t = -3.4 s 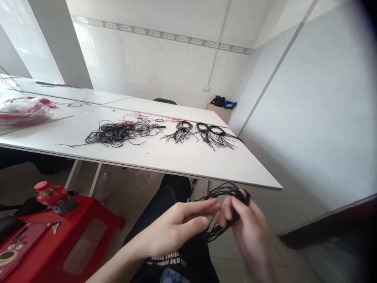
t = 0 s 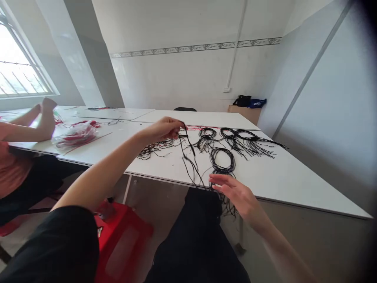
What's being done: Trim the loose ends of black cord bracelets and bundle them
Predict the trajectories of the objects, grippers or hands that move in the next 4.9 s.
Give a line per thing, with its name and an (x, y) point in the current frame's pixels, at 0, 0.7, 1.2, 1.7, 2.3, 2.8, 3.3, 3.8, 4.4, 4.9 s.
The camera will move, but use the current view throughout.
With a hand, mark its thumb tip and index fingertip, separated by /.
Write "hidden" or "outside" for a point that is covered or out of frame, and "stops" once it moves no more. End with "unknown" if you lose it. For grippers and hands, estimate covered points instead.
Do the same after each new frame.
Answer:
black cord bracelet: hidden hidden (129, 103) (208, 180) (196, 181) (195, 179) (204, 168) (227, 192) (233, 145) hidden
left hand: (182, 124)/(184, 130) (141, 138)/(138, 137) (121, 76)/(127, 80) (210, 174)/(205, 180) (163, 149)/(176, 158) (159, 148)/(161, 141) (189, 163)/(196, 163) (206, 187)/(200, 196) (216, 138)/(217, 144) (152, 143)/(149, 139)
right hand: (221, 183)/(210, 179) (216, 209)/(210, 217) (212, 215)/(208, 224) (214, 193)/(209, 178) (241, 202)/(229, 208) (233, 214)/(226, 216) (235, 209)/(226, 209) (265, 195)/(255, 197) (247, 128)/(247, 131) (255, 157)/(253, 159)

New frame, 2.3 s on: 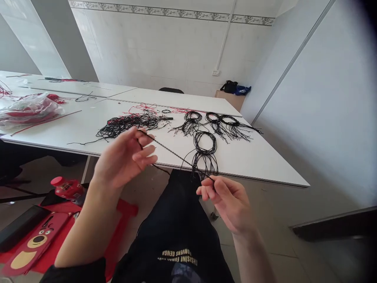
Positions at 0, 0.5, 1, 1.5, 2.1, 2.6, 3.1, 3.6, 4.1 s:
black cord bracelet: (174, 161) (172, 159) (183, 148) (205, 172) (215, 128) hidden hidden hidden hidden
black cord bracelet: hidden hidden hidden hidden hidden hidden hidden (108, 99) (110, 83)
left hand: (137, 126)/(153, 138) (133, 126)/(134, 117) (167, 143)/(174, 142) (184, 168)/(178, 176) (199, 120)/(200, 126) (131, 125)/(126, 120) (110, 125)/(107, 123) (98, 73)/(98, 75) (101, 53)/(98, 52)
right hand: (217, 180)/(205, 185) (208, 191)/(201, 194) (211, 186)/(202, 187) (239, 172)/(230, 175) (230, 110)/(229, 114) (234, 141)/(232, 142) (228, 144)/(227, 146) stops

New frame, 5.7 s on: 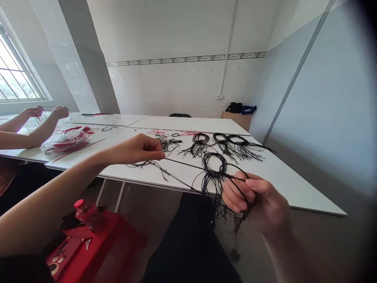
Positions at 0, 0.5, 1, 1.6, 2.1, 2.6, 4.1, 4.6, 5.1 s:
black cord bracelet: (237, 189) (253, 210) (270, 233) (215, 222) (218, 236) (221, 240) (229, 240) (201, 210) (216, 241)

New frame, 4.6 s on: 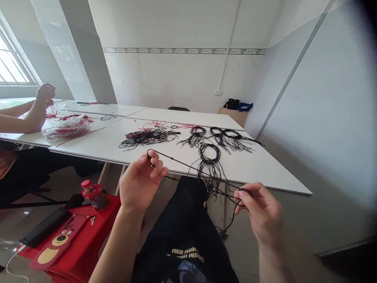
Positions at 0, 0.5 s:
black cord bracelet: (197, 177) (207, 194)
left hand: (150, 159)/(152, 156) (207, 195)/(207, 198)
right hand: (239, 192)/(241, 195) (222, 196)/(216, 178)

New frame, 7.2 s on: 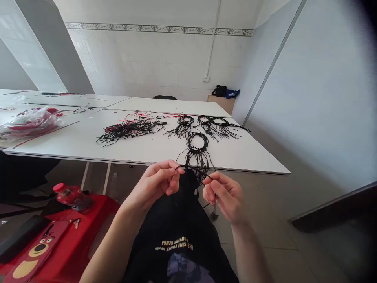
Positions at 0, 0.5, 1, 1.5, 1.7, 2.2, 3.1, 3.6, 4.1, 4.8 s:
black cord bracelet: (196, 175) (199, 184) (200, 185) (201, 184) (201, 184) (201, 185) (203, 129) (195, 132) (197, 135) hidden
left hand: (177, 169)/(181, 173) (195, 182)/(194, 188) (196, 180)/(194, 194) (196, 184)/(196, 186) (194, 184)/(196, 186) (193, 184)/(196, 185) (190, 126)/(188, 130) (188, 132)/(186, 131) (190, 137)/(188, 134) (190, 139)/(189, 137)
right hand: (211, 181)/(204, 185) (206, 182)/(201, 182) (207, 184)/(203, 185) (208, 185)/(205, 186) (207, 185)/(205, 186) (206, 185)/(206, 189) (215, 126)/(215, 132) (201, 131)/(203, 132) (203, 132)/(205, 133) (203, 138)/(205, 138)

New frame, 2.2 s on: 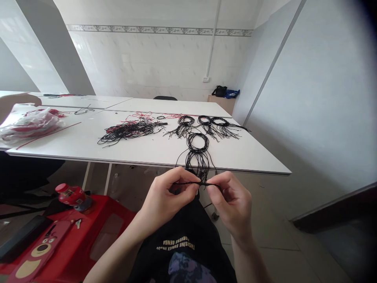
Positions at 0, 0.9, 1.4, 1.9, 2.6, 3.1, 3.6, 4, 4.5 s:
black cord bracelet: (203, 185) (204, 129) (196, 133) (198, 135) hidden hidden hidden hidden hidden
left hand: (195, 184)/(198, 185) (191, 126)/(189, 130) (189, 133)/(187, 132) (191, 137)/(189, 135) stops
right hand: (207, 185)/(208, 189) (216, 126)/(216, 132) (203, 132)/(204, 133) (204, 132)/(206, 133) (204, 139)/(206, 138) (203, 139)/(205, 139) (201, 139)/(203, 138) (201, 139)/(202, 138) (199, 138)/(200, 136)

